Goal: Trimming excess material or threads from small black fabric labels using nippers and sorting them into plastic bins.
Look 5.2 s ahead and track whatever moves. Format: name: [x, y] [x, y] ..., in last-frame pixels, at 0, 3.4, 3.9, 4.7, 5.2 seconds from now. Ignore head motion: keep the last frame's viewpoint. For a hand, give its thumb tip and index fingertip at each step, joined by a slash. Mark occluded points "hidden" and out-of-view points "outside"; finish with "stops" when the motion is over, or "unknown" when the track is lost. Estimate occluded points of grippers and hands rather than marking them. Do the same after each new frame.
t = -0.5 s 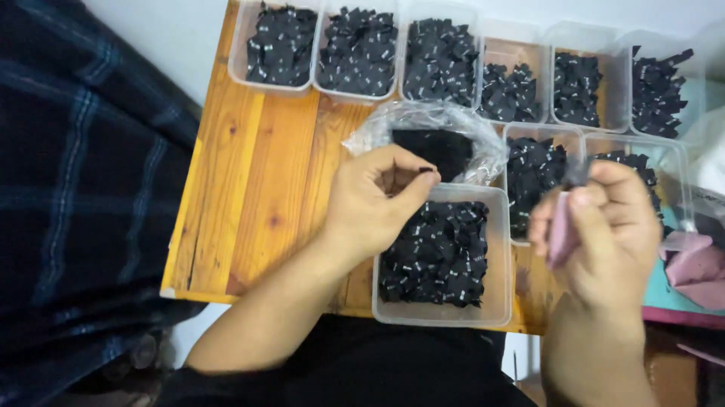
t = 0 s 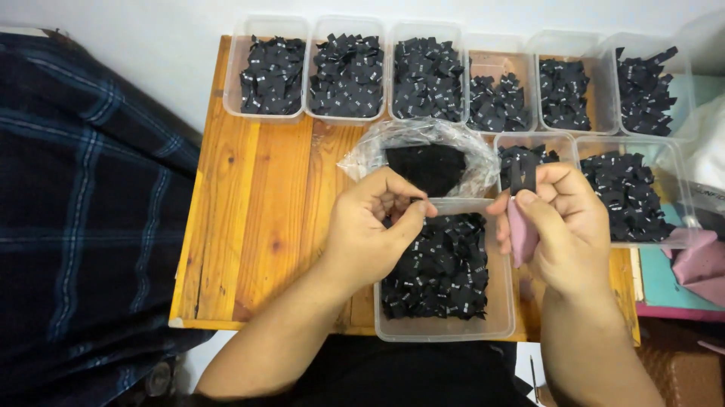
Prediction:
pink-handled thread nippers: [522, 215] [566, 297] [566, 297] [566, 297] [535, 296]
small black fabric label: [420, 200] [437, 218] [440, 220] [434, 222] [434, 207]
left hand: [426, 202]/[427, 203] [441, 222]/[442, 215] [446, 226]/[445, 220] [438, 228]/[437, 220] [432, 218]/[432, 207]

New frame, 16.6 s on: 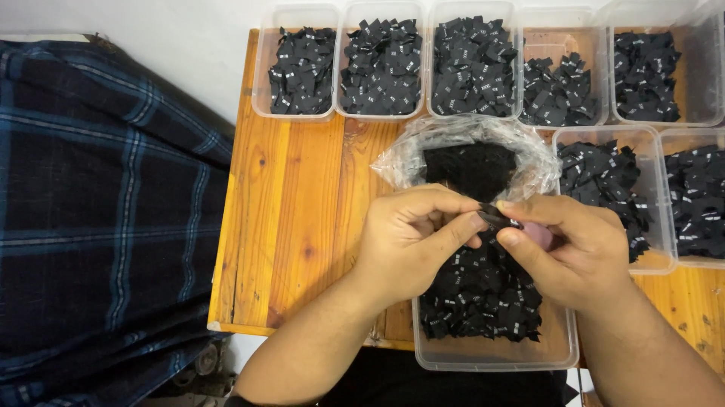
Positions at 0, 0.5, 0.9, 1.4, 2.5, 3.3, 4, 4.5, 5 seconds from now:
pink-handled thread nippers: [524, 228] [525, 230] [524, 230] [524, 229] [559, 216] [564, 194] [536, 198] [566, 181] [563, 192]
small black fabric label: [485, 208] [484, 209] [483, 211] [482, 211] [488, 208] [474, 175] [520, 193] hidden hidden
left hand: [482, 220]/[481, 213] [480, 219]/[482, 214] [482, 224]/[482, 222] [481, 222]/[480, 220] [482, 217]/[494, 203] [467, 182]/[477, 167] [517, 208]/[523, 167] [488, 241]/[478, 236] [463, 255]/[457, 274]
right hand: [505, 232]/[508, 207] [505, 231]/[508, 207] [503, 234]/[507, 208] [503, 230]/[505, 208] [508, 208]/[507, 190] [540, 201]/[562, 155] [525, 204]/[526, 171] [554, 181]/[548, 151] [550, 191]/[538, 166]

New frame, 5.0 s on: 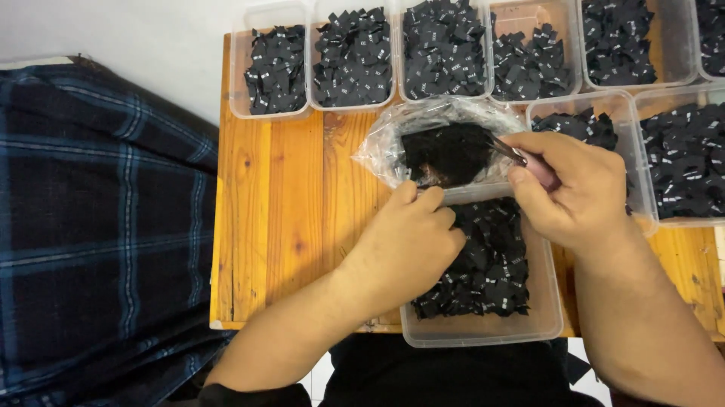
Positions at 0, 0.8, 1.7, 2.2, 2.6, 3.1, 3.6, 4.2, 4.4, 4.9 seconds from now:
pink-handled thread nippers: [531, 164] [529, 197] [536, 187] [505, 179] [499, 184] [495, 187] [495, 189] [494, 189] [493, 189] [498, 182]
small black fabric label: hidden [453, 225] [478, 186] [457, 164] [457, 167] stops
left hand: [442, 235]/[437, 255] [458, 231]/[453, 205] [470, 194]/[476, 177] [450, 172]/[456, 166] [451, 178]/[456, 171] [455, 181]/[458, 176] [454, 182]/[455, 180] [454, 182]/[456, 182] [454, 182]/[456, 183] [449, 178]/[452, 175]
right hand: [518, 165]/[506, 141] [491, 211]/[488, 188] [496, 184]/[496, 176] [506, 186]/[495, 173] [496, 193]/[483, 183] [494, 197]/[474, 188] [496, 197]/[485, 192] [496, 194]/[494, 204] [496, 194]/[497, 205] [500, 194]/[493, 180]

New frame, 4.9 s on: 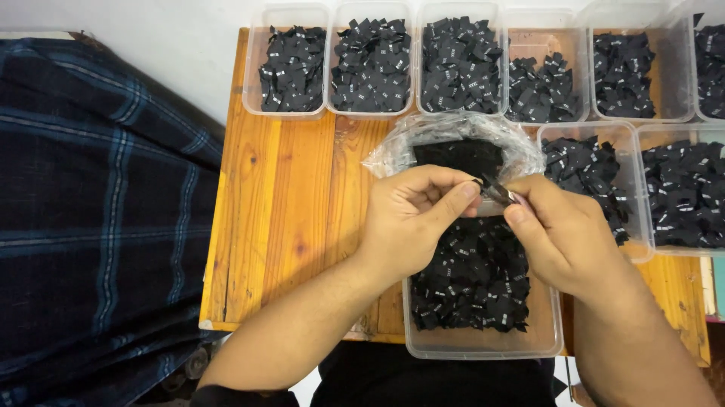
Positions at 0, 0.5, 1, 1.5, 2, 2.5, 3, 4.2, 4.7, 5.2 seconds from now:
pink-handled thread nippers: [513, 199] [553, 197] [543, 193] [493, 207] [497, 208] [506, 201] [551, 190] [524, 200] [508, 206] [510, 205]
small black fabric label: [478, 181] [470, 179] [467, 182] [478, 186] [485, 193] [487, 188] [465, 171] stops
left hand: [474, 190]/[476, 187] [469, 187]/[470, 178] [468, 192]/[470, 183] [478, 190]/[483, 181] [486, 198]/[490, 191] [485, 196]/[490, 189] [462, 184]/[466, 167] [460, 183]/[458, 165] [459, 185]/[457, 164] [457, 182]/[460, 174]
right hand: [516, 210]/[507, 197] [514, 208]/[548, 188] [545, 187]/[533, 213] [500, 221]/[487, 235] [497, 218]/[492, 239] [485, 210]/[501, 178] [544, 193]/[528, 180] [521, 209]/[506, 200] [501, 220]/[496, 175] [509, 217]/[496, 200]

